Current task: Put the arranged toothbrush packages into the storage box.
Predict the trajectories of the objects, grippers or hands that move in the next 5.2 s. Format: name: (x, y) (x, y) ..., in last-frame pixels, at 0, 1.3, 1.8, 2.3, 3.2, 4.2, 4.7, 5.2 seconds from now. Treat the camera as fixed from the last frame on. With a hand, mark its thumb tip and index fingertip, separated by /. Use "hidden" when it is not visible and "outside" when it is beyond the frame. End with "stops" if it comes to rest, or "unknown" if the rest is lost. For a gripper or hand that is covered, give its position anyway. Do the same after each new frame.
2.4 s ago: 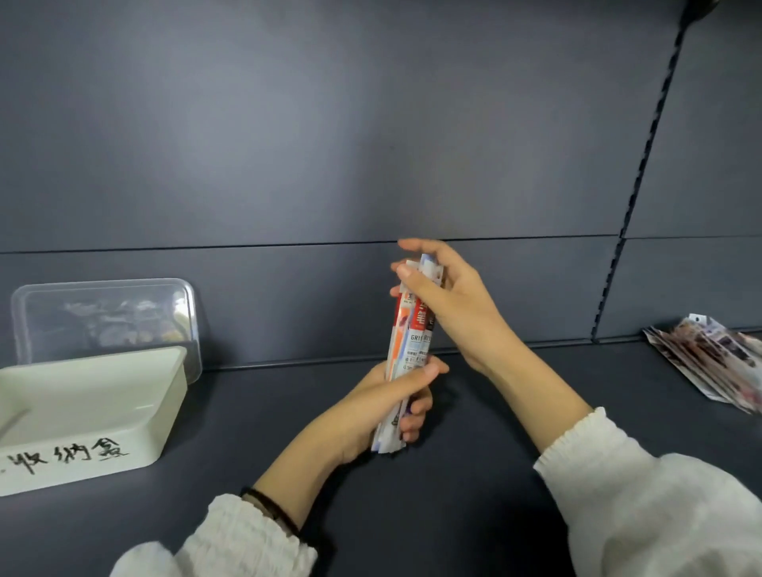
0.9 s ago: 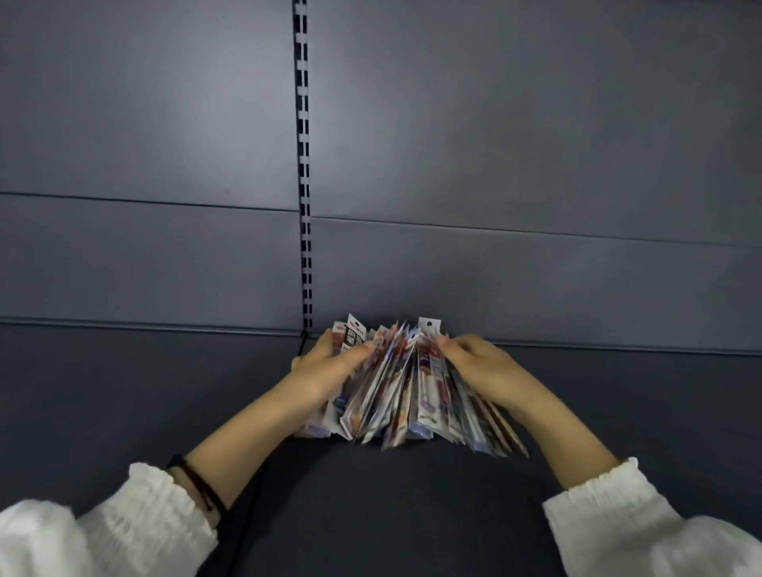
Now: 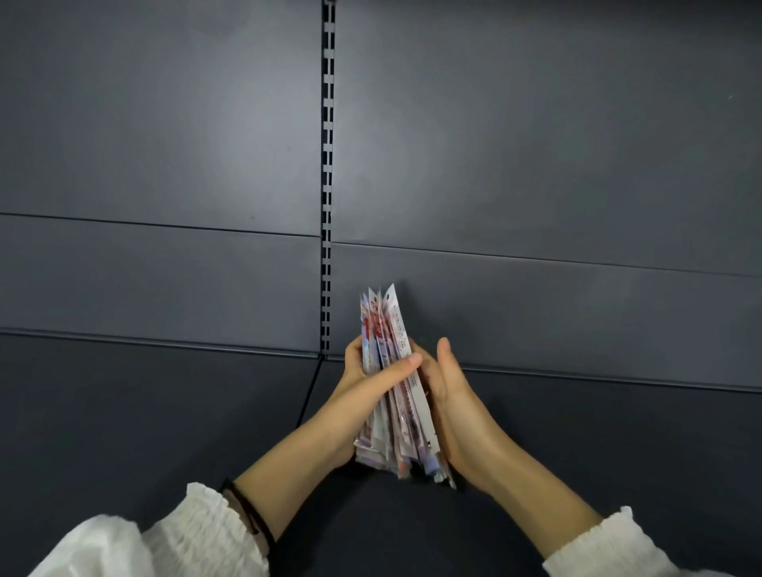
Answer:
large bundle of toothbrush packages: (395, 387) (391, 376) (384, 361) (382, 350) (351, 321) (352, 323) (345, 326) (340, 323)
small bunch of orange and clear toothbrush packages: hidden (428, 467) (428, 467) (428, 467) (428, 467) (428, 467) (422, 478) (414, 442)
left hand: (423, 361)/(392, 333) (408, 365)/(406, 343) (410, 356)/(391, 330) (401, 358)/(381, 322) (373, 326)/(342, 286) (378, 355)/(366, 307) (373, 356)/(355, 310) (375, 355)/(351, 312)
right hand: (427, 344)/(383, 348) (392, 338)/(412, 324) (416, 323)/(415, 322) (430, 310)/(409, 313) (390, 325)/(404, 286) (383, 323)/(370, 309) (443, 531)/(383, 401) (420, 513)/(390, 375)

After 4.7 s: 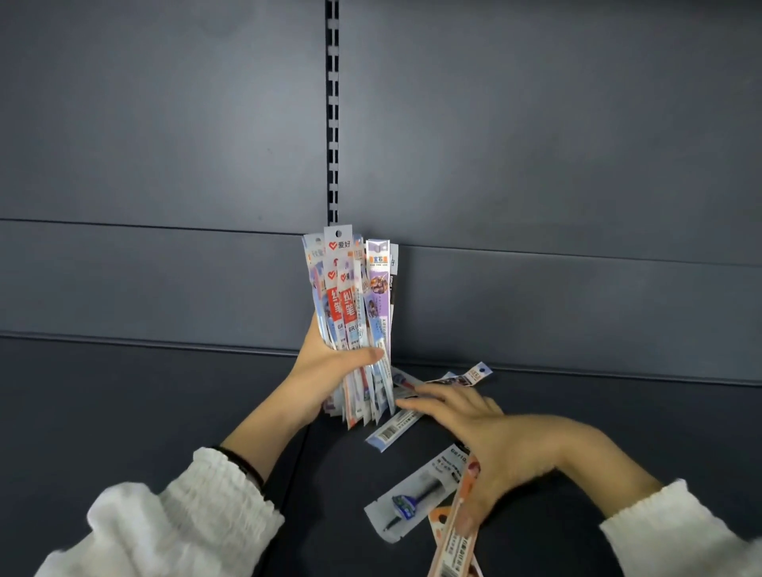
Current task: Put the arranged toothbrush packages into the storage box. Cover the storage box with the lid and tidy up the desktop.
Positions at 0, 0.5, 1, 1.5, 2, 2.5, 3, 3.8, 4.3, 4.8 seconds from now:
large bundle of toothbrush packages: (354, 324) (349, 321) (341, 319) (391, 345) (223, 306) outside outside outside outside outside
small bunch of orange and clear toothbrush packages: (435, 476) (426, 439) (419, 410) (440, 411) stops
left hand: (382, 354)/(363, 307) (384, 353)/(360, 310) (370, 348)/(351, 306) (414, 385)/(404, 312) (281, 348)/(255, 271) outside outside outside outside outside
right hand: (457, 529)/(393, 398) (434, 512)/(400, 372) (458, 391)/(444, 350) (363, 307)/(428, 236) (201, 261)/(240, 218) outside outside outside outside outside

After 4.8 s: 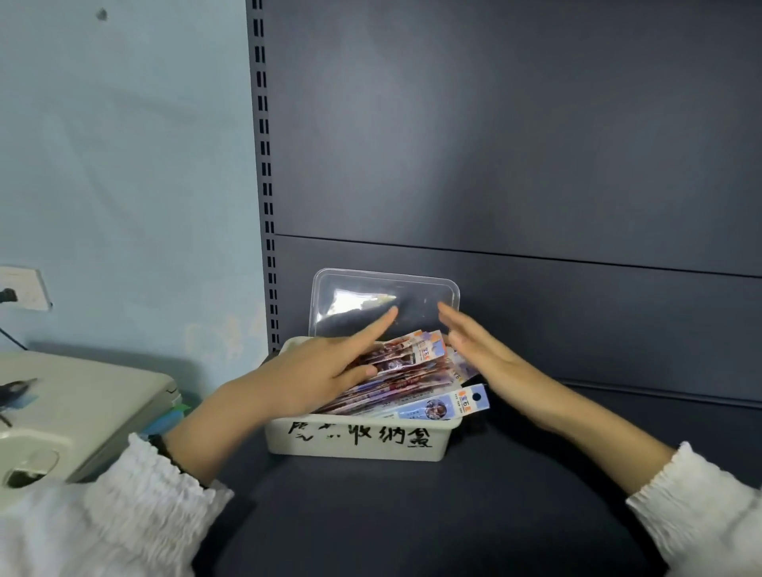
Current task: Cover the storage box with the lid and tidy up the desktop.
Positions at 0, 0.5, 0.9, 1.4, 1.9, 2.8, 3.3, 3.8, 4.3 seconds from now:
large bundle of toothbrush packages: (393, 383) (383, 393) (367, 392) (396, 387) (391, 389) (363, 379) stops
left hand: (378, 368)/(398, 311) (391, 402)/(402, 367) (366, 369)/(383, 337) (384, 385)/(403, 366) (347, 384)/(372, 377) outside/(759, 449) outside outside outside
right hand: (448, 331)/(432, 299) (438, 337)/(423, 318) (442, 361)/(421, 346) (448, 373)/(420, 396) (454, 357)/(423, 382) outside outside outside outside

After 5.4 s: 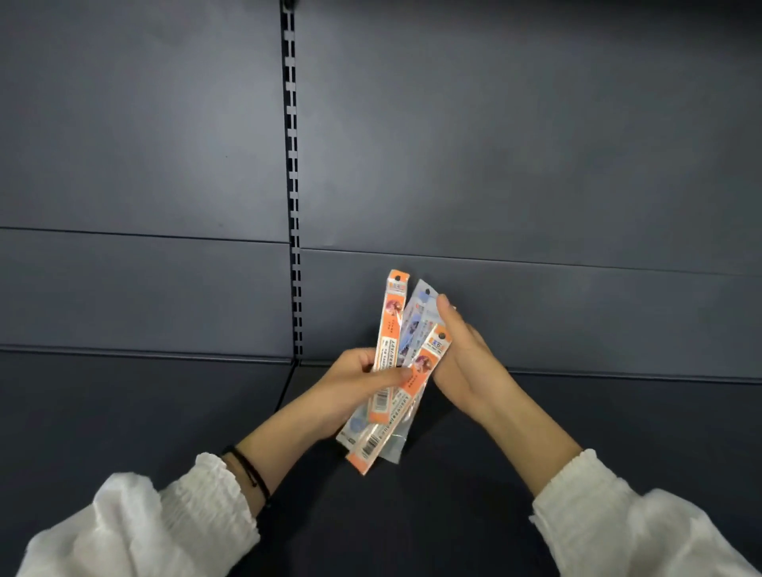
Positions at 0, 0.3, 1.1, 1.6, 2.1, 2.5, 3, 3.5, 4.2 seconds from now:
small bunch of orange and clear toothbrush packages: (398, 371) (405, 373) (397, 350) (242, 357) outside outside outside outside outside
left hand: (412, 375)/(414, 368) (433, 405)/(438, 378) (416, 384)/(414, 368) (248, 369)/(257, 376) outside outside outside outside outside
right hand: (431, 301)/(406, 307) (427, 284)/(412, 287) (394, 298)/(397, 274) (258, 297)/(247, 301) outside outside outside outside outside

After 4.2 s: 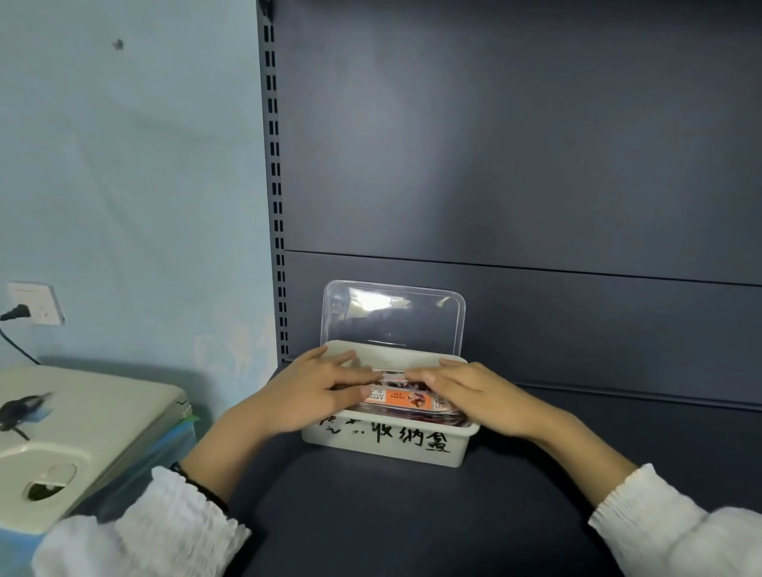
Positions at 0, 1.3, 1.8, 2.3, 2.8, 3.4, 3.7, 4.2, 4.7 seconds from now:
clear plastic lid: (393, 325) (388, 305) (406, 363) (405, 374) (401, 381) (405, 386) (403, 385) (397, 381) (396, 381)
left hand: (370, 386)/(389, 366) (319, 302)/(305, 279) (346, 342)/(360, 334) (348, 356)/(337, 329) (328, 346)/(335, 351) (332, 359)/(342, 338) (343, 353)/(340, 339) (352, 361)/(329, 327) (374, 402)/(326, 335)
right hand: (424, 374)/(399, 372) (484, 281)/(463, 274) (487, 338)/(454, 338) (471, 342)/(446, 351) (465, 346)/(456, 351) (473, 369)/(456, 349) (462, 355)/(449, 355) (458, 364)/(455, 349) (427, 406)/(460, 348)

